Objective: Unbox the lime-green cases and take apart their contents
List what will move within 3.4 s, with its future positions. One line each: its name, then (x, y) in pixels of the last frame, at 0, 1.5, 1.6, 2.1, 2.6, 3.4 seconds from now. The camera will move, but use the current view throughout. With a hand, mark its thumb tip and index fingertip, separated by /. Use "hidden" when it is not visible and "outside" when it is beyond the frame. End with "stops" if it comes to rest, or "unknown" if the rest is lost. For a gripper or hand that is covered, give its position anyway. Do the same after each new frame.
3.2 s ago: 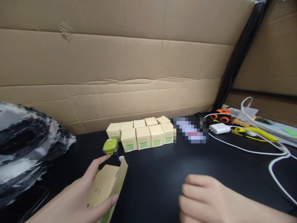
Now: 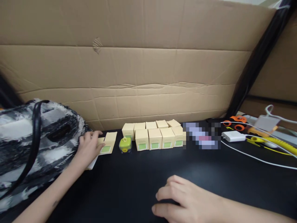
small tan carton with green label: (142, 139) (152, 173) (149, 170) (147, 173) (143, 154) (122, 136)
lime-green case with clear base: hidden hidden hidden (144, 166) (155, 161) (169, 155)
right hand: (164, 215)/(153, 209) (164, 179)/(160, 166) (166, 186)/(165, 172) (163, 184)/(152, 171) (168, 149)/(155, 156) (161, 166)/(159, 154)

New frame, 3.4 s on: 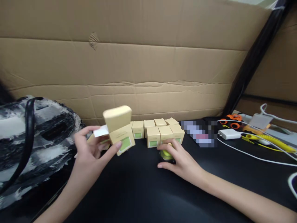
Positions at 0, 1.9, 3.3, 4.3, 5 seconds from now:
small tan carton with green label: (120, 133) (103, 142) stops
small tan carton with green label: (138, 129) (138, 129) (141, 157) (146, 173) (142, 195)
left hand: (118, 141)/(103, 131) (103, 145)/(104, 143) (137, 167)/(129, 137) (138, 182)/(140, 170) (139, 172)/(142, 175)
right hand: (159, 164)/(158, 151) (157, 207)/(153, 203) (142, 170)/(139, 140) (160, 199)/(148, 201) (157, 168)/(149, 170)

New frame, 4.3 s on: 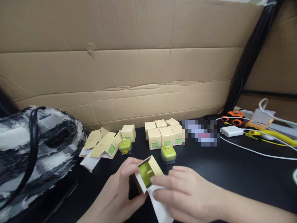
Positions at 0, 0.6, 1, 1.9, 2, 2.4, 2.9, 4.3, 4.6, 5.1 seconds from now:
small tan carton with green label: (148, 176) (147, 198) (146, 193) (144, 159) (144, 160) (138, 161) hidden (94, 140) stops
small tan carton with green label: (129, 133) (129, 133) (129, 133) (129, 133) (129, 133) (129, 133) (129, 133) (141, 183) (139, 185) (139, 202)
lime-green case with clear base: (147, 173) hidden hidden (155, 159) stops
lime-green case with clear base: hidden hidden hidden hidden hidden hidden hidden hidden (143, 180) (157, 171)
left hand: (141, 185)/(142, 173) (142, 175)/(145, 178) (142, 166)/(154, 185) (139, 158)/(138, 156) (142, 161)/(138, 158) (133, 154)/(136, 150) unknown
right hand: (164, 202)/(152, 204) (160, 171)/(152, 173) (161, 166)/(149, 180) (155, 181)/(143, 174) (156, 184)/(146, 177) (154, 212)/(145, 212) (140, 151)/(134, 145) (164, 196)/(163, 187) (162, 197)/(150, 183) (158, 195)/outside

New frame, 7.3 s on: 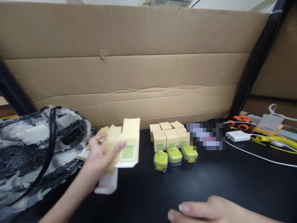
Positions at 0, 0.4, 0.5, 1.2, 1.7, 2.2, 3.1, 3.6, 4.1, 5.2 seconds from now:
small tan carton with green label: hidden (106, 136) (106, 132) (109, 132) (119, 143) stops
small tan carton with green label: (160, 140) (160, 140) (160, 141) (160, 135) (157, 189) (153, 183) (147, 194) (155, 204) (104, 135) (121, 143)

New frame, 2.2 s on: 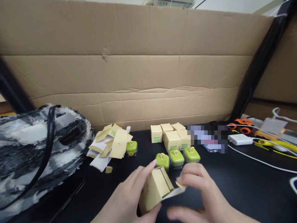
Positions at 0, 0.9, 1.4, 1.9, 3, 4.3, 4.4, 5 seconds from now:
small tan carton with green label: (155, 189) (148, 200) (157, 212) (106, 135) (122, 144) (100, 135) stops
small tan carton with green label: (156, 133) (156, 133) (156, 133) (156, 133) (156, 133) (157, 133) (156, 127) (148, 182)
lime-green case with clear base: hidden hidden hidden (156, 138) hidden (150, 152) stops
left hand: (158, 200)/(157, 163) (157, 217)/(151, 179) (155, 196)/(149, 194) (99, 133)/(84, 115) (120, 135)/(126, 134) (159, 130)/(157, 127) (159, 127)/(156, 122) (146, 191)/(150, 163)
right hand: (179, 216)/(180, 187) (171, 217)/(172, 214) (168, 198)/(148, 206) (156, 146)/(155, 132) (137, 170)/(135, 169) unknown

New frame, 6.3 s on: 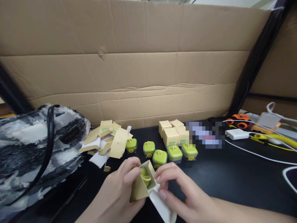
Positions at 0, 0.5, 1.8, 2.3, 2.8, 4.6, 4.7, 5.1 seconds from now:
small tan carton with green label: (145, 182) (137, 164) (120, 153) (129, 163) (137, 167) (147, 112) (147, 118) (143, 129)
lime-green case with clear base: (146, 177) hidden (154, 134) (155, 139) stops
left hand: (139, 186)/(145, 172) (130, 174)/(142, 178) (126, 153)/(106, 143) (129, 158)/(126, 143) (137, 168)/(138, 147) (146, 112)/(146, 104) (147, 114)/(146, 109) (147, 116)/(148, 109)
right hand: (163, 194)/(158, 187) (158, 188)/(152, 166) (149, 131)/(150, 126) (152, 132)/(145, 128) (143, 176)/(140, 140) unknown

